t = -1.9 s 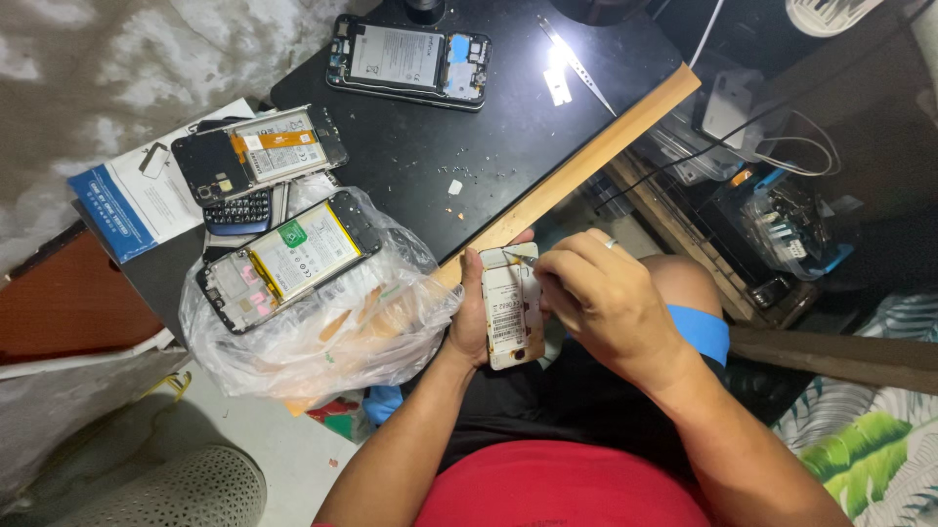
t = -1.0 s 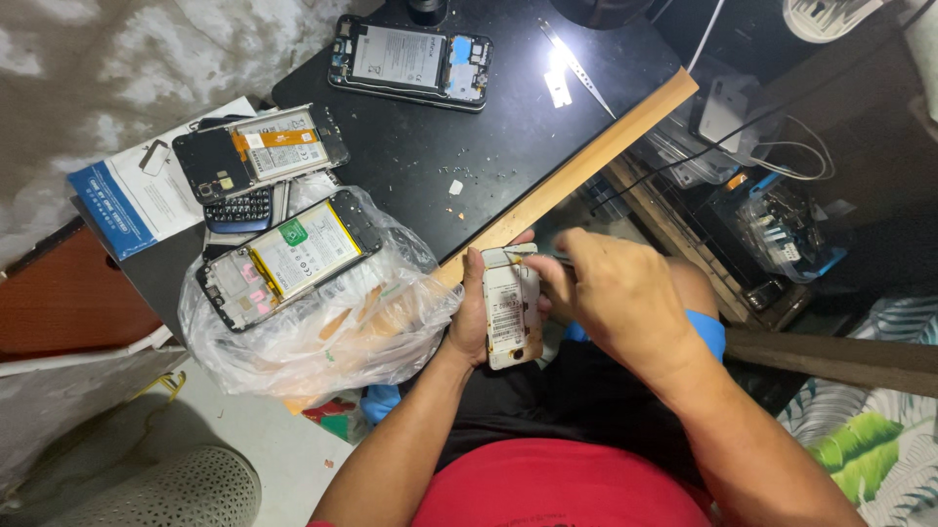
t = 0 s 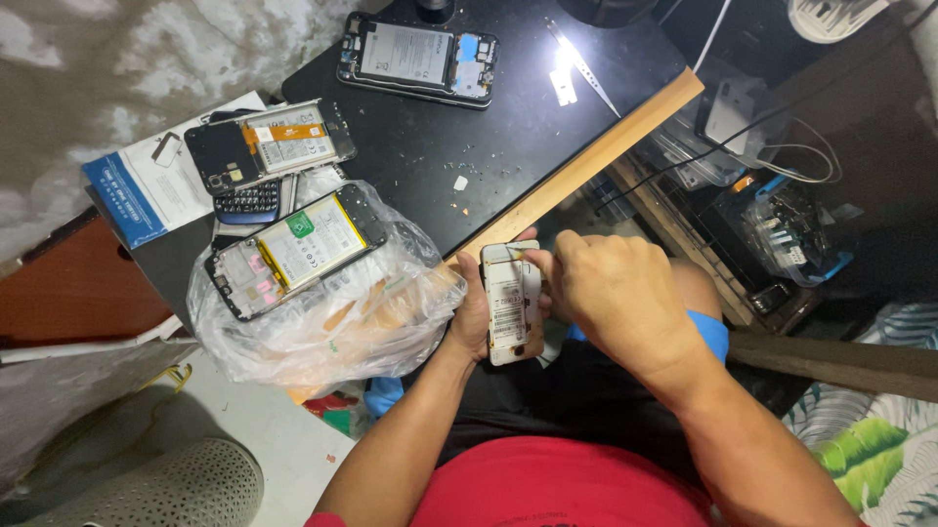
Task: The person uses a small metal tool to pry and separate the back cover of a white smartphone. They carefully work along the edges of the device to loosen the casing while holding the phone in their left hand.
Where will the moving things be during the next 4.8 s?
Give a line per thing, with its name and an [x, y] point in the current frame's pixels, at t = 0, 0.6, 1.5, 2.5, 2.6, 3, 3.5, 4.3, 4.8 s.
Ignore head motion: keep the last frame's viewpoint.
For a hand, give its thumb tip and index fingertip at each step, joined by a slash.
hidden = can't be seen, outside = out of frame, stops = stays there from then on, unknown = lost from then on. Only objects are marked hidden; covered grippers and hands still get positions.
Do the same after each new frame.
small metal screwdriver tool: [536, 252] [521, 250] [521, 247] [533, 247] [534, 246] [545, 247] [522, 251] [520, 246] [516, 245]
left hand: [455, 252]/[535, 231] [453, 253]/[533, 233] [451, 251]/[544, 271] [490, 247]/[542, 232] [484, 247]/[538, 232] [495, 251]/[541, 229] [494, 250]/[540, 229] [496, 252]/[543, 249] [496, 251]/[549, 277]
right hand: [540, 271]/[578, 276] [543, 299]/[534, 258] [539, 293]/[532, 245] [552, 277]/[546, 251] [557, 268]/[553, 257] [561, 269]/[564, 251] [536, 273]/[540, 258] [543, 296]/[530, 257] [548, 305]/[521, 250]

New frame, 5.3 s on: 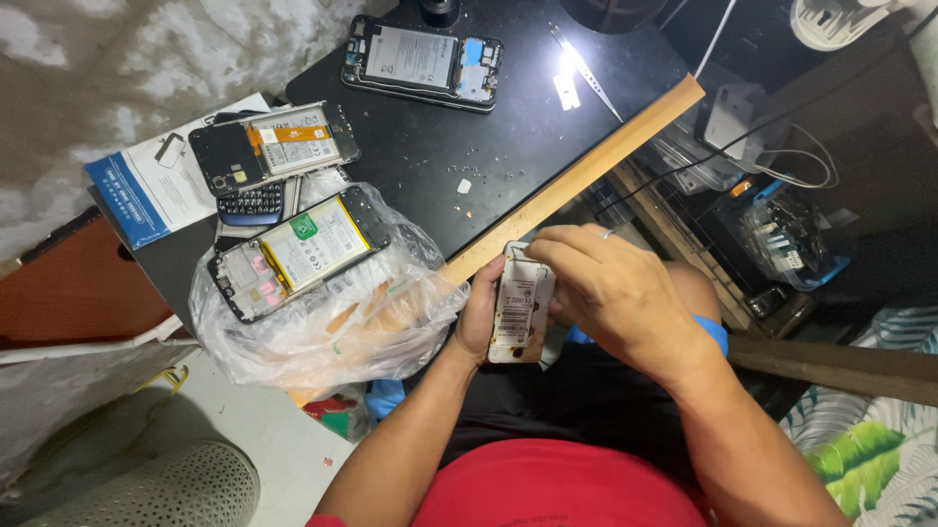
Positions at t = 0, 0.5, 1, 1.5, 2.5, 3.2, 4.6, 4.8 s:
small metal screwdriver tool: [522, 250] [523, 250] [529, 260] [525, 260] [520, 257] [534, 264] [537, 282] [563, 236]
left hand: [498, 255]/[552, 277] [500, 255]/[552, 265] [500, 255]/[544, 235] [500, 255]/[543, 235] [499, 256]/[541, 234] [499, 256]/[541, 235] [485, 248]/[542, 263] [485, 250]/[545, 257]
right hand: [552, 300]/[536, 252] [556, 305]/[540, 257] [551, 290]/[549, 272] [549, 290]/[543, 275] [550, 307]/[543, 272] [536, 281]/[543, 253] [550, 300]/[550, 284] [579, 252]/[584, 237]

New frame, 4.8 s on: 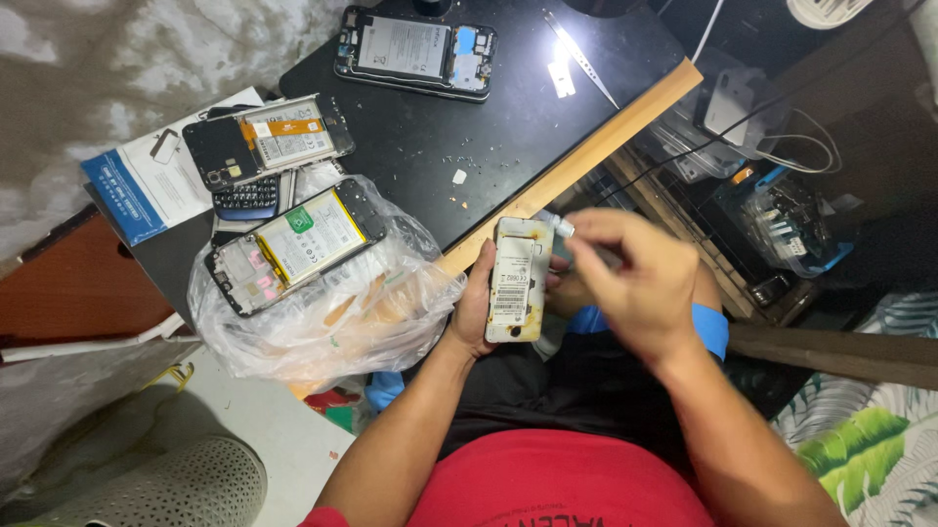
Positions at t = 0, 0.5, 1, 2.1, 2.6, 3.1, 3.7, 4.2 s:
small metal screwdriver tool: [560, 225] [535, 164] hidden [531, 275] [530, 275] [535, 280] [522, 274] [556, 265]
right hand: [576, 241]/[581, 226] [556, 196]/[536, 158] [560, 197]/[536, 149] [544, 289]/[550, 278] [541, 290]/[549, 285] [530, 293]/[539, 270] [549, 299]/[540, 290] [554, 280]/[553, 258]

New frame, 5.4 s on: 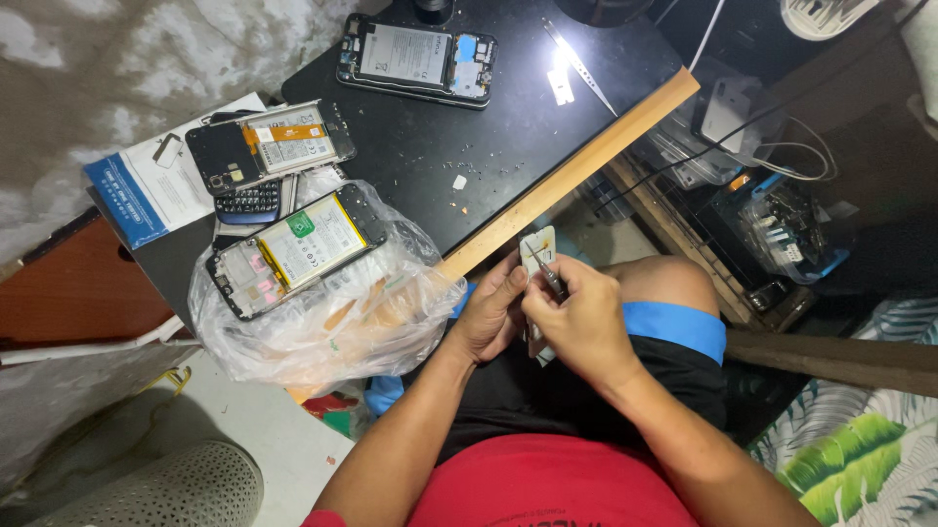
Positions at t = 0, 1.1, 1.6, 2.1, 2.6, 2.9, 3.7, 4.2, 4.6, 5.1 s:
small metal screwdriver tool: [548, 277] [553, 140] [555, 278] [530, 328] [535, 332] [539, 318] [544, 319] [539, 315] [530, 310] [530, 306]
left hand: [521, 269]/[544, 244] [501, 249]/[560, 254] [488, 247]/[555, 256] [481, 244]/[554, 239] [489, 246]/[558, 246] [491, 248]/[556, 251] [485, 250]/[557, 261] stops
right hand: [531, 285]/[542, 286] [536, 155]/[545, 151] [557, 268]/[563, 259] [518, 357]/[522, 321] [517, 355]/[527, 323] [513, 345]/[525, 320] [562, 339]/[560, 319] [556, 337]/[555, 317] [552, 324]/[548, 317] [547, 322]/[551, 314]

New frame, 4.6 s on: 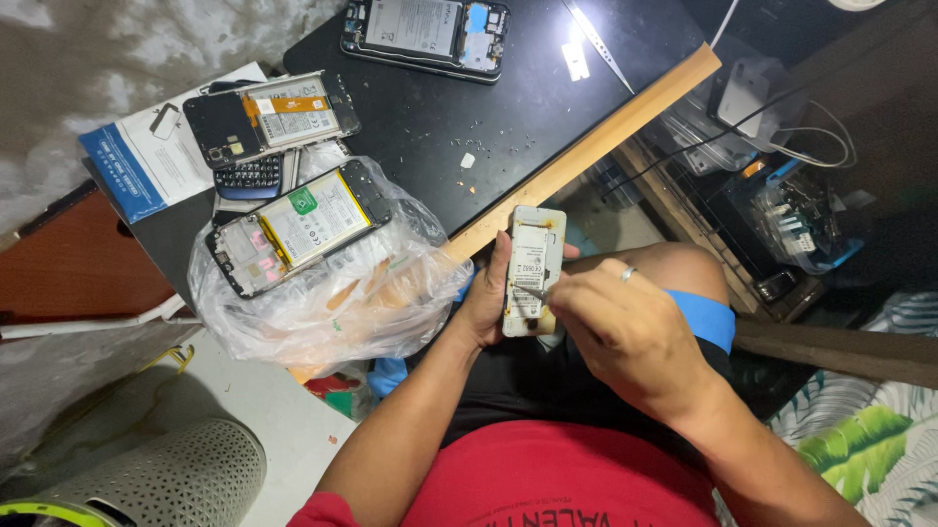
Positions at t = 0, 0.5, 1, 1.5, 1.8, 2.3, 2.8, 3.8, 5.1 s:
small metal screwdriver tool: [538, 294] [537, 291] [554, 292] [546, 291] [542, 284] [534, 279] [578, 276] hidden [588, 213]
left hand: [493, 233]/[569, 252] [493, 231]/[565, 248] [491, 235]/[564, 248] [508, 236]/[569, 246] [500, 233]/[565, 239] [498, 232]/[563, 240] [504, 231]/[568, 242] [513, 234]/[568, 247] [513, 230]/[572, 238]
right hand: [560, 310]/[556, 302] [555, 308]/[559, 299] [546, 315]/[558, 275] [556, 311]/[556, 282] [557, 300]/[554, 280] [561, 303]/[547, 278] [586, 289]/[589, 271] [568, 171]/[548, 129] [606, 235]/[610, 206]

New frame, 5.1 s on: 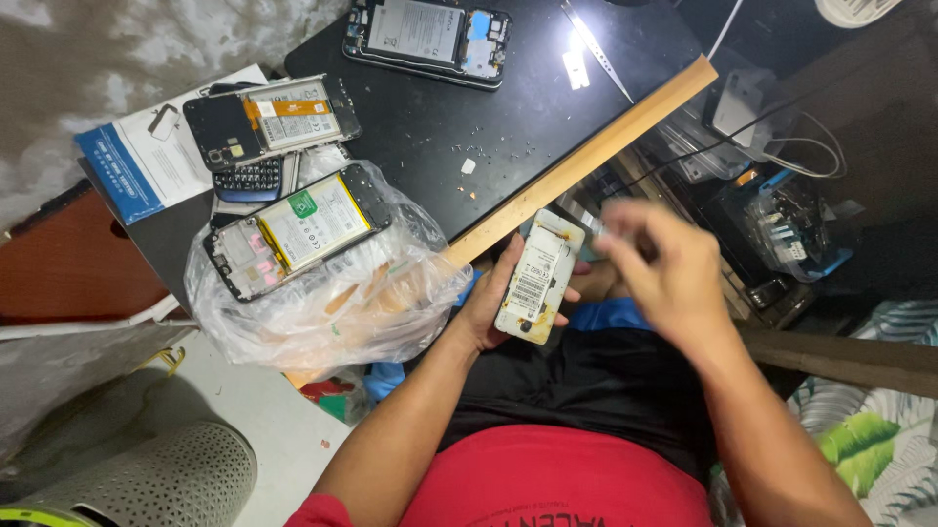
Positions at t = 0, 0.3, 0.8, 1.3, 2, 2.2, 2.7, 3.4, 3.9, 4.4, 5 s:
small metal screwdriver tool: [586, 220] [570, 312] [545, 318] [541, 321] [535, 323] [551, 323] [532, 320] [535, 315] [551, 318] [532, 314] [537, 313]
left hand: [511, 235]/[569, 244] [513, 236]/[570, 243] [511, 236]/[569, 244] [517, 238]/[575, 255] [529, 244]/[573, 257] [525, 243]/[569, 251] [532, 245]/[575, 260] [525, 241]/[570, 253] stops
right hand: [604, 241]/[608, 213] [593, 337]/[592, 310] [560, 332]/[566, 323] [559, 333]/[559, 327] [548, 345]/[553, 333] [550, 335]/[582, 342] [572, 342]/[554, 325] [561, 332]/[558, 323] [558, 346]/[566, 309] [572, 339]/[549, 320] [560, 336]/[547, 305]

